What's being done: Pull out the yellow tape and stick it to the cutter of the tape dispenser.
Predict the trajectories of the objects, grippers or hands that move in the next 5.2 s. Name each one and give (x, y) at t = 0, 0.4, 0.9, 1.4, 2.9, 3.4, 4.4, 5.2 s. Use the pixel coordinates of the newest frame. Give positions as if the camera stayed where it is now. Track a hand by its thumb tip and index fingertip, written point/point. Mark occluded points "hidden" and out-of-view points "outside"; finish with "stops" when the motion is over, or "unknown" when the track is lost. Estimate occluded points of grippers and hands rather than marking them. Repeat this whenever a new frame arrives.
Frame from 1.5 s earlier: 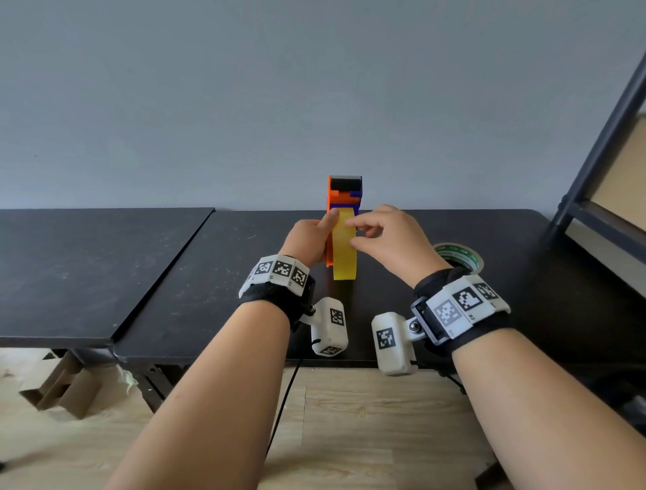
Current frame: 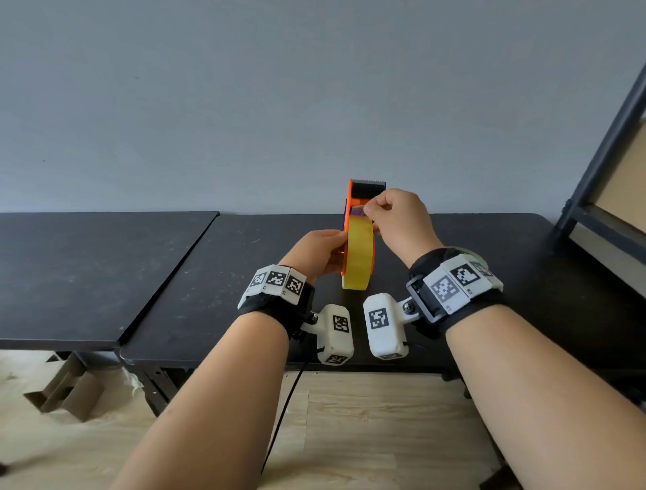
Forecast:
orange and blue tape dispenser with yellow tape: (360, 235) (355, 237) (361, 243) (358, 247) (361, 249) (364, 248) (370, 242) (366, 243)
left hand: (347, 235)/(359, 245) (346, 241)/(355, 245) (366, 251)/(367, 247) (365, 229)/(361, 240) (365, 211)/(353, 243) (374, 216)/(354, 247) (372, 251)/(357, 219) (366, 256)/(354, 225)
right hand: (368, 201)/(363, 209) (364, 202)/(360, 209) (377, 200)/(376, 209) (394, 191)/(390, 198) (393, 193)/(389, 198) (412, 191)/(405, 197) (422, 190)/(411, 191) (405, 218)/(414, 219)

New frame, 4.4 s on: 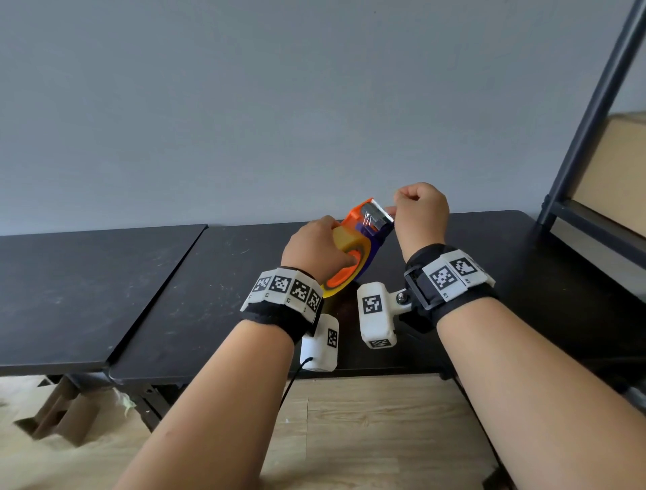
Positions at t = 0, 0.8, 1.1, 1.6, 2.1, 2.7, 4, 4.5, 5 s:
orange and blue tape dispenser with yellow tape: (355, 248) (351, 249) (351, 251) (346, 253) (346, 257) (355, 238) (337, 250) (340, 251) (357, 249)
green and white tape roll: (447, 263) (447, 263) (447, 263) (447, 263) (447, 263) (447, 263) (447, 263) (447, 263) (439, 275)
left hand: (357, 256)/(341, 225) (352, 261)/(338, 232) (351, 262)/(338, 231) (347, 266)/(338, 231) (339, 267)/(349, 233) (323, 236)/(325, 192) (300, 262)/(315, 259) (298, 256)/(316, 251) (354, 258)/(358, 240)
right hand: (402, 194)/(391, 196) (388, 222)/(396, 223) (383, 223)/(383, 224) (392, 243)/(379, 234) (376, 265)/(361, 269) (370, 259)/(360, 252) (341, 259)/(348, 249) (361, 247)/(356, 229) (421, 263)/(416, 266)

